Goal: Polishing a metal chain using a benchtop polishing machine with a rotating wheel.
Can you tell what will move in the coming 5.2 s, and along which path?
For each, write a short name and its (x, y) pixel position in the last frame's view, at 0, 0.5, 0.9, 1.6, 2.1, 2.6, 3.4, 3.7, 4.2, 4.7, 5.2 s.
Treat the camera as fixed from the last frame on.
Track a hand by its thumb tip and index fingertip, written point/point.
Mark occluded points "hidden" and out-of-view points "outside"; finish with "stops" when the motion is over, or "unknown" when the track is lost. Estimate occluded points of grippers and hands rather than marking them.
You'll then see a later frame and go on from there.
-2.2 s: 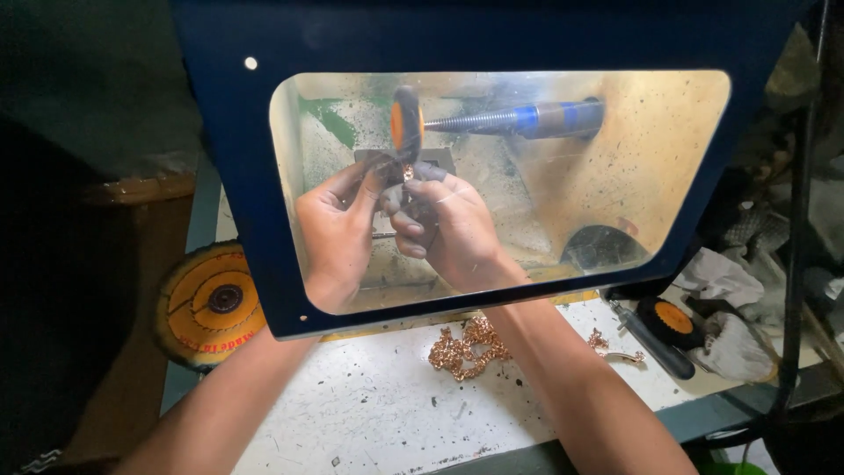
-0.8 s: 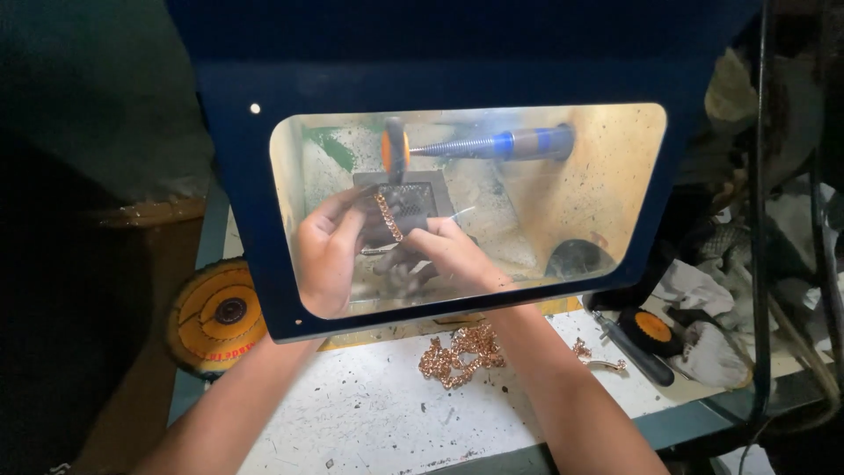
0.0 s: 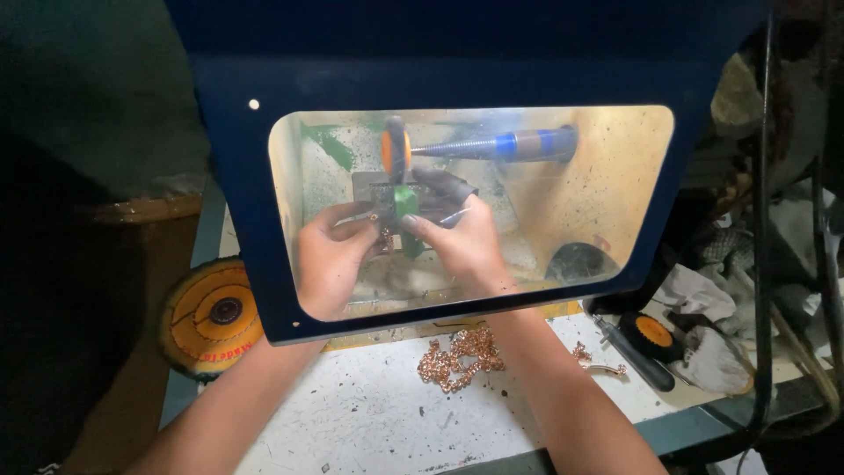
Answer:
gold link chain bracelet: (384, 237) (372, 227) (384, 242) (392, 226) (389, 216) (401, 212) (403, 190) (395, 190) (394, 187) (389, 186) (395, 193)
green polishing compound bar: (407, 219) (396, 218) (424, 224) hidden hidden hidden hidden hidden hidden hidden hidden
left hand: (381, 227)/(359, 200) (384, 224)/(358, 204) (380, 227)/(359, 202) (382, 208)/(369, 177) (384, 196)/(362, 168) (387, 205)/(365, 177) (381, 167)/(360, 165) (370, 172)/(354, 170) (367, 175)/(354, 174) (365, 178)/(350, 176) (373, 179)/(355, 180)
right hand: (397, 215)/(417, 175) (387, 212)/(415, 163) (433, 238)/(438, 223) (369, 244)/(391, 246) (399, 230)/(390, 234) (421, 216)/(411, 208) (404, 200)/(398, 202) (394, 196)/(384, 198) (389, 197)/(381, 198) (392, 197)/(380, 197) (392, 199)/(383, 206)

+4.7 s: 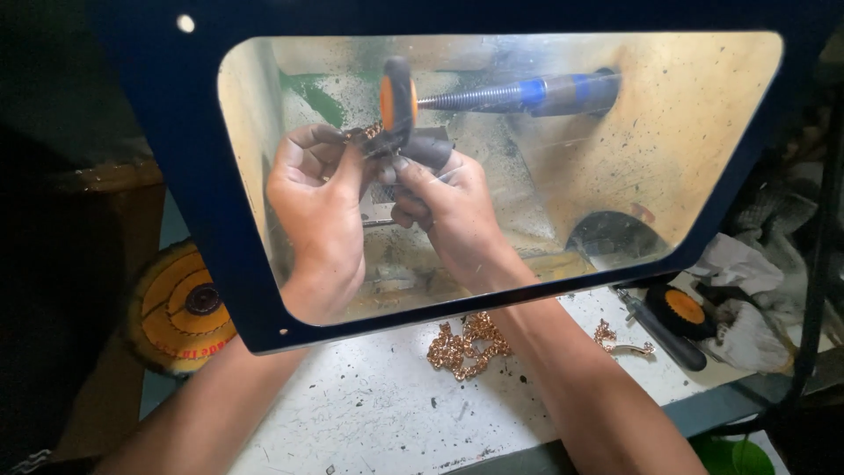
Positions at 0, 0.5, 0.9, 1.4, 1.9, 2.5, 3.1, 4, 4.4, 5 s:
gold link chain bracelet: (389, 146) (397, 156) (398, 152) (388, 145) (405, 159) (402, 157) (410, 164) (415, 207) (412, 199) (406, 162)
left hand: (360, 137)/(341, 135) (369, 138)/(347, 139) (370, 146)/(347, 136) (363, 137)/(340, 134) (377, 145)/(353, 140) (374, 143)/(349, 138) (378, 166)/(352, 156) (436, 188)/(420, 168) (411, 181)/(407, 167) (405, 151)/(384, 123)
right hand: (394, 160)/(379, 160) (394, 163)/(383, 172) (399, 171)/(385, 167) (395, 158)/(381, 160) (406, 175)/(394, 171) (403, 172)/(392, 170) (436, 164)/(424, 160) (410, 171)/(412, 145) (403, 176)/(407, 157) (411, 171)/(405, 185)

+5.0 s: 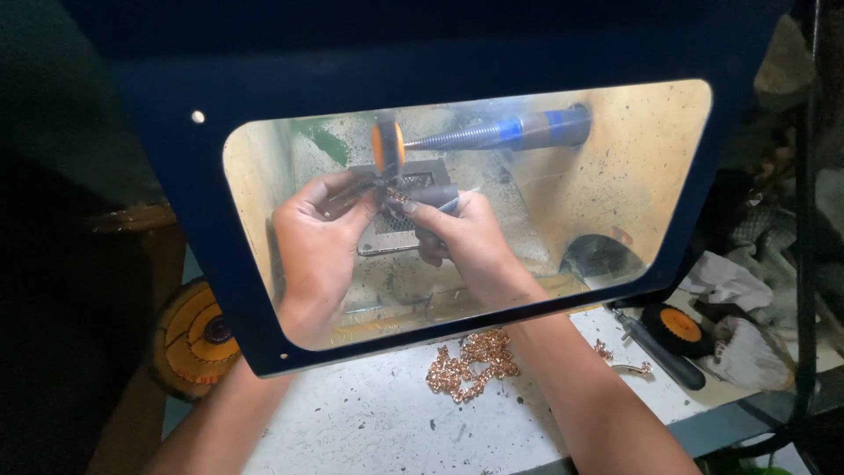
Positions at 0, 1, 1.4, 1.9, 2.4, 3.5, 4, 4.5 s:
left hand: (395, 189)/(376, 165) (376, 174)/(356, 156) (380, 178)/(357, 158) (365, 180)/(350, 158) (362, 180)/(342, 151) (368, 181)/(343, 141) (350, 181)/(333, 145) (348, 186)/(326, 146)
right hand: (402, 206)/(398, 219) (403, 192)/(400, 206) (405, 197)/(415, 221) (398, 198)/(413, 224) (396, 195)/(401, 221) (408, 199)/(421, 224) (391, 198)/(391, 221) (389, 200)/(384, 215)

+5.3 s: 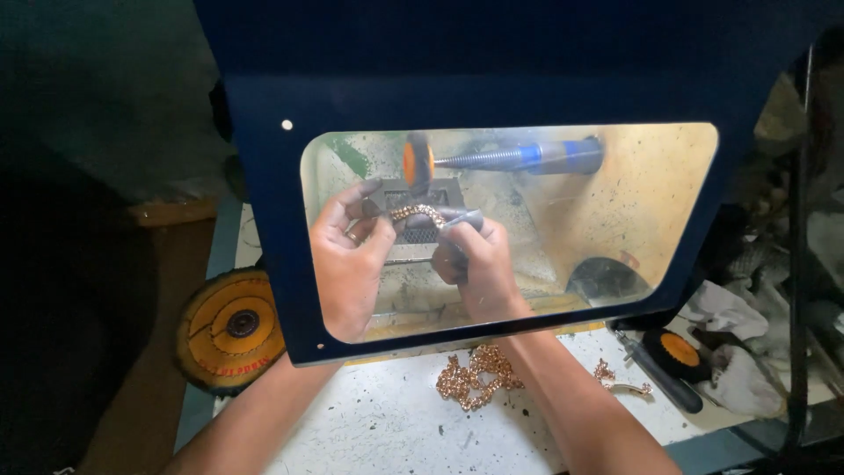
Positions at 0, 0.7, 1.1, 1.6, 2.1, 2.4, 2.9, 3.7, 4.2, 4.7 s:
gold link chain bracelet: (422, 210) (426, 217) (421, 201) (416, 200) (411, 197) (412, 198) (411, 197) (413, 210) (422, 218) (423, 201)
left hand: (390, 216)/(377, 172) (412, 207)/(397, 185) (410, 189)/(394, 175) (406, 188)/(384, 173) (396, 188)/(380, 175) (395, 189)/(378, 179) (392, 189)/(378, 179) (391, 199)/(376, 187) (403, 211)/(388, 178) (411, 195)/(394, 174)
right hand: (436, 223)/(451, 247) (430, 228)/(441, 245) (421, 205)/(432, 223) (416, 206)/(424, 229) (413, 207)/(405, 219) (417, 211)/(408, 215) (418, 205)/(404, 209) (426, 218)/(430, 235) (433, 226)/(445, 242) (425, 209)/(424, 222)

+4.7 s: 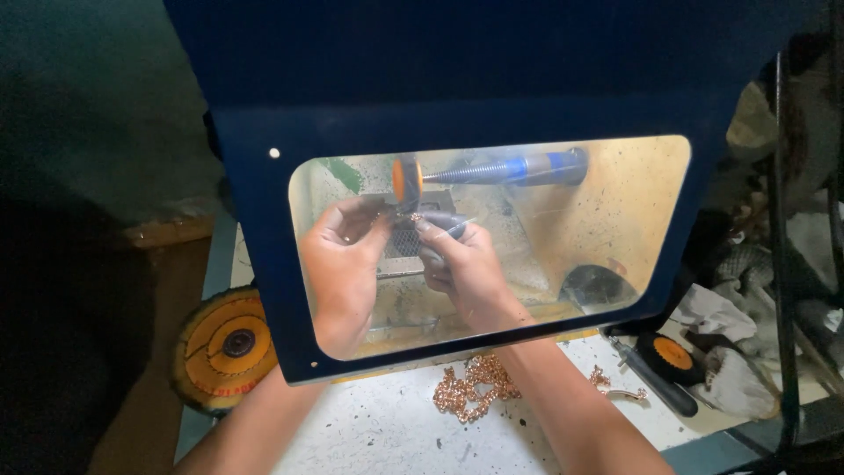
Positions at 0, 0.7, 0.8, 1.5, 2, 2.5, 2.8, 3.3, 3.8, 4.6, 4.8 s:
gold link chain bracelet: (413, 216) (404, 214) (404, 214) (409, 217) (409, 218) (412, 217) (412, 221) (417, 239) (414, 233) (400, 211) (400, 229)
left hand: (401, 212)/(384, 191) (382, 211)/(368, 189) (381, 207)/(367, 189) (383, 208)/(366, 189) (380, 209)/(367, 191) (382, 215)/(366, 193) (375, 218)/(366, 199) (394, 233)/(382, 205) (400, 229)/(396, 218) (378, 202)/(368, 193) (377, 211)/(369, 193)
right hand: (415, 224)/(415, 237) (410, 223)/(401, 219) (411, 226)/(398, 217) (420, 229)/(401, 215) (414, 229)/(397, 223) (419, 229)/(402, 224) (418, 233)/(411, 240) (430, 244)/(438, 257) (427, 241)/(429, 251) (411, 217)/(398, 223) (407, 237)/(414, 268)

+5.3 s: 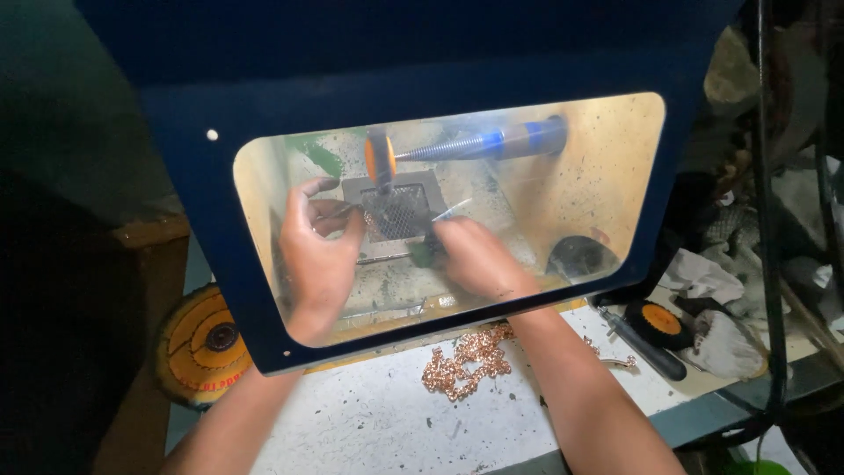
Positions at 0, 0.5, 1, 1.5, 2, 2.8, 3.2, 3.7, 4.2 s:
gold link chain bracelet: (368, 219) (372, 222) (376, 224) (379, 227) (402, 220) (398, 243) (389, 226) (384, 203) (380, 198)
green polishing compound bar: (425, 255) (384, 220) (400, 213) (414, 234) (427, 251) (427, 251) hidden hidden hidden
left hand: (354, 207)/(333, 175) (356, 215)/(336, 184) (361, 216)/(341, 185) (367, 216)/(344, 182) (375, 229)/(351, 196) (406, 239)/(403, 218) (389, 221)/(384, 204) (370, 191)/(367, 183) (385, 195)/(372, 176)
right hand: (439, 267)/(427, 243) (379, 212)/(403, 159) (376, 217)/(397, 171) (364, 255)/(372, 209) (407, 209)/(412, 199) (403, 222)/(421, 189) (369, 243)/(379, 210) (381, 216)/(377, 225) (380, 204)/(373, 212)

